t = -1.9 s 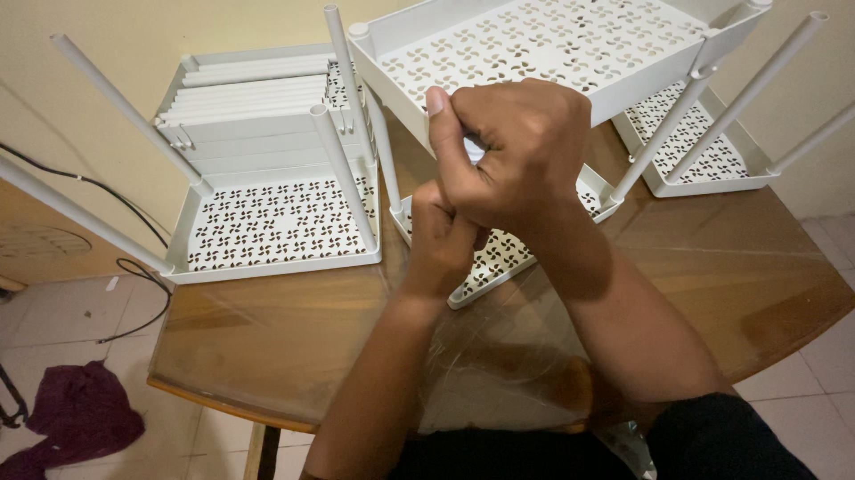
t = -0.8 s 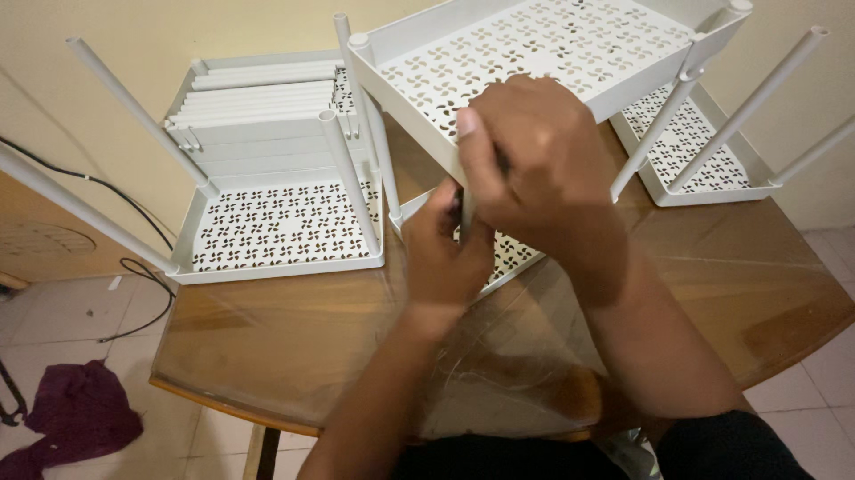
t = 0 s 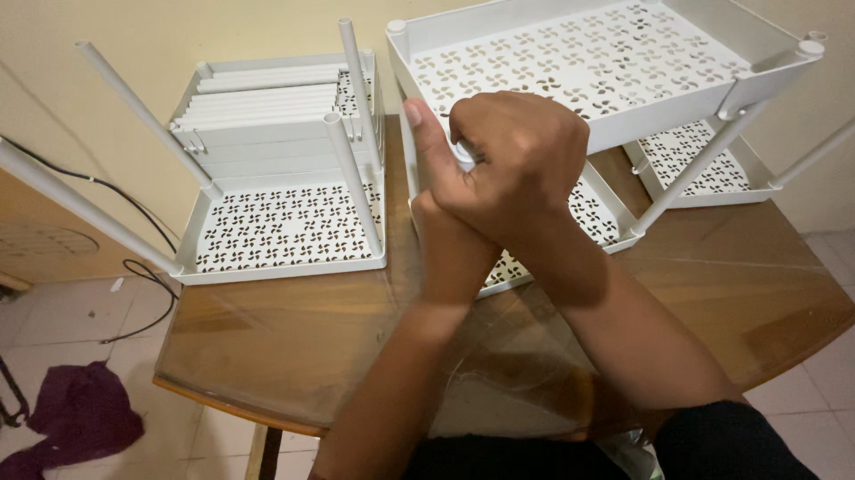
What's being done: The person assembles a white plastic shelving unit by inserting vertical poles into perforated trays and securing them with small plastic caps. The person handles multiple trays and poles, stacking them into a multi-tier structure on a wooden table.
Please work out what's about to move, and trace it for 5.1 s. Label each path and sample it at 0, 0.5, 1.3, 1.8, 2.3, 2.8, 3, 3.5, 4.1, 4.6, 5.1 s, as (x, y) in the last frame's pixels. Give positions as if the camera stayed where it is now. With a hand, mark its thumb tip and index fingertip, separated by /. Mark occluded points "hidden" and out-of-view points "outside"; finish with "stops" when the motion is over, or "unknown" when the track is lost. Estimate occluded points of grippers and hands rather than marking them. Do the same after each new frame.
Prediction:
white perforated plastic tray: (574, 69) (579, 68) (553, 64) (542, 61) (509, 67) (458, 70) (504, 47) (521, 57) (515, 54) (496, 59) (498, 39)
white perforated tray with upright poles: (521, 227) (519, 229) (517, 240) (519, 239) (515, 239) (522, 230) (523, 237) (518, 238) (509, 224) (500, 229) (503, 235)
white plastic pole: hidden hidden hidden hidden (456, 273) (469, 223) (476, 223) (528, 249) (599, 236) (605, 235) (624, 199)
left hand: (511, 182)/(492, 181) (520, 184)/(500, 182) (513, 185)/(500, 184) (508, 190)/(503, 190) (523, 194)/(513, 200) (524, 196)/(479, 214) (527, 193)/(511, 199) (413, 175)/(425, 164) (429, 169)/(443, 151) (449, 189)/(464, 186) (454, 175)/(464, 177)
right hand: (423, 102)/(466, 159) (432, 94)/(477, 159) (432, 94)/(482, 157) (444, 87)/(489, 152) (445, 84)/(487, 144) (470, 42)/(511, 109) (474, 55)/(514, 118) (540, 81)/(580, 130) (626, 74)/(640, 92) (622, 77)/(609, 61) (422, 154)/(466, 145)

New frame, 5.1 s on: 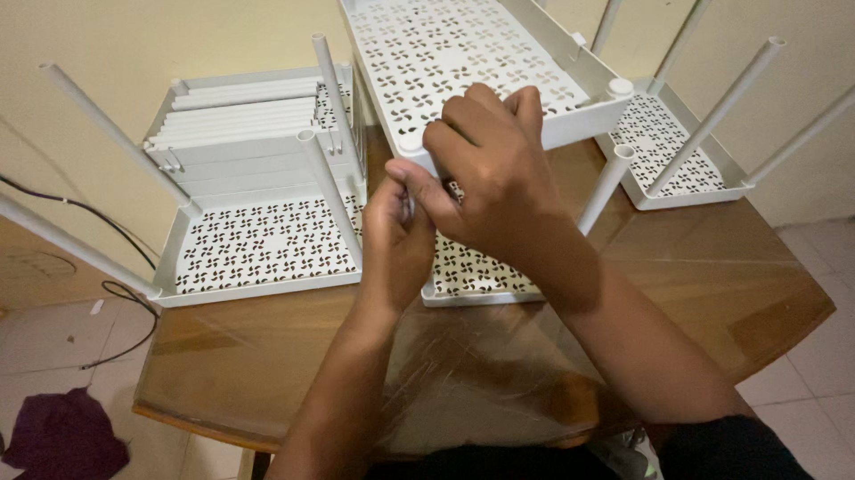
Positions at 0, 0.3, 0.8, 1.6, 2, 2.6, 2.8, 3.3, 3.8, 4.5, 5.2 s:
white perforated plastic tray: (461, 60) (455, 67) (460, 68) (459, 66) (429, 71) (514, 49) (559, 48) (657, 44) (658, 63) (608, 102) (569, 153)
white perforated tray with upright poles: (481, 247) (479, 246) (480, 245) (478, 242) (475, 242) (489, 230) (486, 230) (483, 214) (429, 188) stops
white plastic pole: (594, 207) (589, 197) (591, 209) (591, 225) (594, 227) (573, 269) (583, 256) (580, 219) (520, 157) (519, 156) (513, 160)
left hand: (430, 190)/(440, 191) (429, 184)/(442, 184) (447, 173)/(437, 148) (443, 168)/(455, 176) (440, 164)/(459, 185) (446, 205)/(448, 212) (446, 235)/(450, 242) (437, 214)/(450, 233) (409, 195)/(409, 205) (499, 253)/(500, 223) (475, 281)/(470, 237)
right hand: (394, 173)/(438, 162) (400, 164)/(440, 158) (407, 151)/(455, 162) (402, 142)/(451, 162) (408, 143)/(452, 152) (508, 79)/(536, 114) (572, 73)/(619, 118) (664, 81)/(704, 105) (678, 112)/(701, 158) (600, 173)/(623, 203) (534, 201)/(563, 219)

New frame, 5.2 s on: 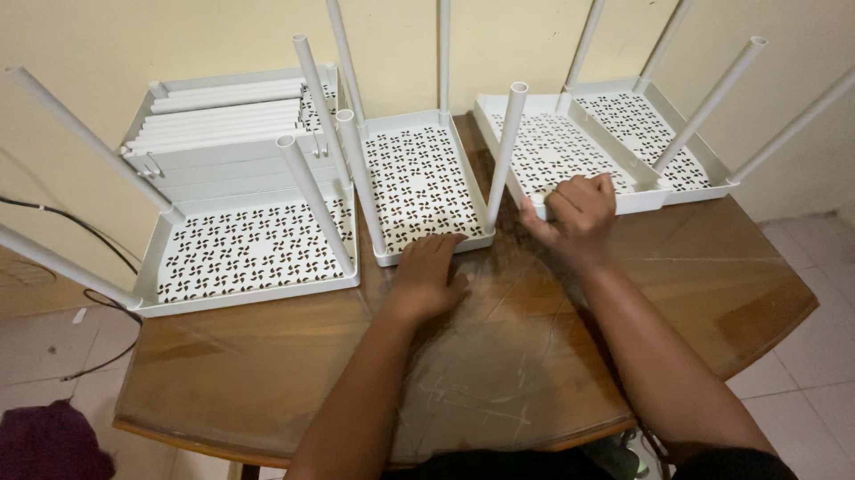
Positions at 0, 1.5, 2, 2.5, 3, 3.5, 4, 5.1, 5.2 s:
white perforated plastic tray: (561, 151) (530, 164) stops
white plastic pole: (504, 157) (504, 161) (504, 161) (504, 161) (491, 162) (486, 162) stops
left hand: (467, 281)/(461, 236) (467, 284)/(460, 239) (468, 287)/(461, 241) (463, 284)/(461, 242) (455, 273)/(453, 239) (468, 258)/(455, 218) (463, 245)/(453, 221) (453, 246)/(451, 220) (450, 253)/(452, 223)

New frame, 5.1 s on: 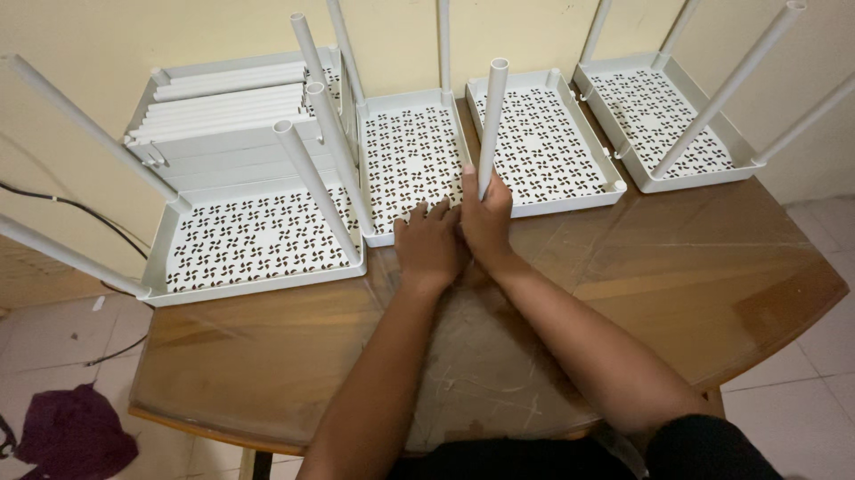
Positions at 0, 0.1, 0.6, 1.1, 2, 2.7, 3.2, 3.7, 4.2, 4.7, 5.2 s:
white plastic pole: (489, 144) (490, 145) (490, 143) (492, 144) (506, 154) stops
left hand: (460, 232)/(459, 206) (457, 240)/(460, 209) (458, 238)/(463, 212) (457, 238)/(464, 213) (475, 271)/(468, 225) (464, 250)/(469, 226) stops
right hand: (467, 169)/(464, 193) (468, 160)/(468, 195) (470, 158)/(475, 198) (467, 164)/(485, 201) stops

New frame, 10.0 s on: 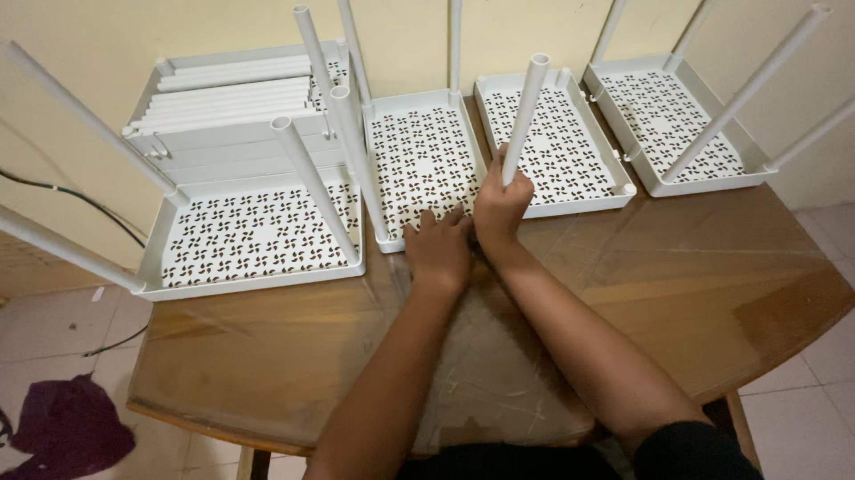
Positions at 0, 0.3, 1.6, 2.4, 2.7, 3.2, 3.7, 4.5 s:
white plastic pole: (514, 141) (502, 145) (507, 145) (510, 136) (505, 141) stops
left hand: (467, 246)/(470, 221) (458, 239)/(466, 222) (465, 235)/(470, 217) (477, 243)/(471, 214) (485, 247)/(465, 213) (483, 235)/(473, 198) (476, 226)/(474, 191) (487, 230)/(471, 195)
right hand: (495, 154)/(485, 171) (471, 164)/(487, 199) (486, 161)/(482, 195) (475, 159)/(497, 197) (472, 166)/(496, 196) (471, 157)/(477, 182) (486, 149)/(478, 188) (476, 155)/(479, 188)

